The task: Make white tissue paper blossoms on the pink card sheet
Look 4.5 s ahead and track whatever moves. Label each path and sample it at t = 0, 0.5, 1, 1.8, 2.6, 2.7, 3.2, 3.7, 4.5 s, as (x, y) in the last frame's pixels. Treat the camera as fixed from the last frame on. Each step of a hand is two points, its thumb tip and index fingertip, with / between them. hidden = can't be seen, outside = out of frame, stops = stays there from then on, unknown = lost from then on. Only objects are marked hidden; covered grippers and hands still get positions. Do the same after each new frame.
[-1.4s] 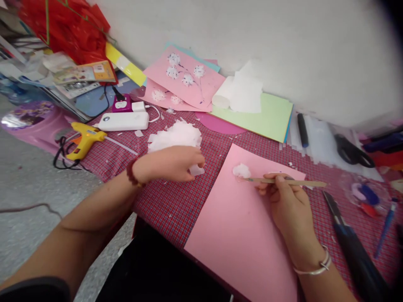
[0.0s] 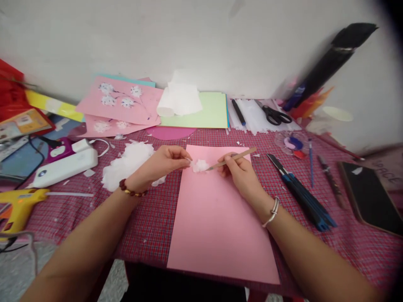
small white tissue paper piece: (192, 164) (204, 169) (206, 169) (200, 167) stops
small white tissue paper piece: hidden hidden hidden hidden hidden hidden (151, 177) (152, 178) (180, 155)
left hand: (191, 164)/(190, 164) (199, 168)/(200, 175) (199, 167)/(205, 165) (193, 156)/(197, 159) (150, 183)/(155, 181) (149, 182)/(155, 178) (149, 180)/(151, 183) (153, 179)/(152, 181) (180, 158)/(178, 153)
right hand: (225, 156)/(220, 163) (227, 154)/(221, 160) (224, 160)/(217, 166) (227, 161)/(220, 167) (221, 161)/(217, 167) (222, 161)/(216, 167) (221, 161)/(217, 167) stops

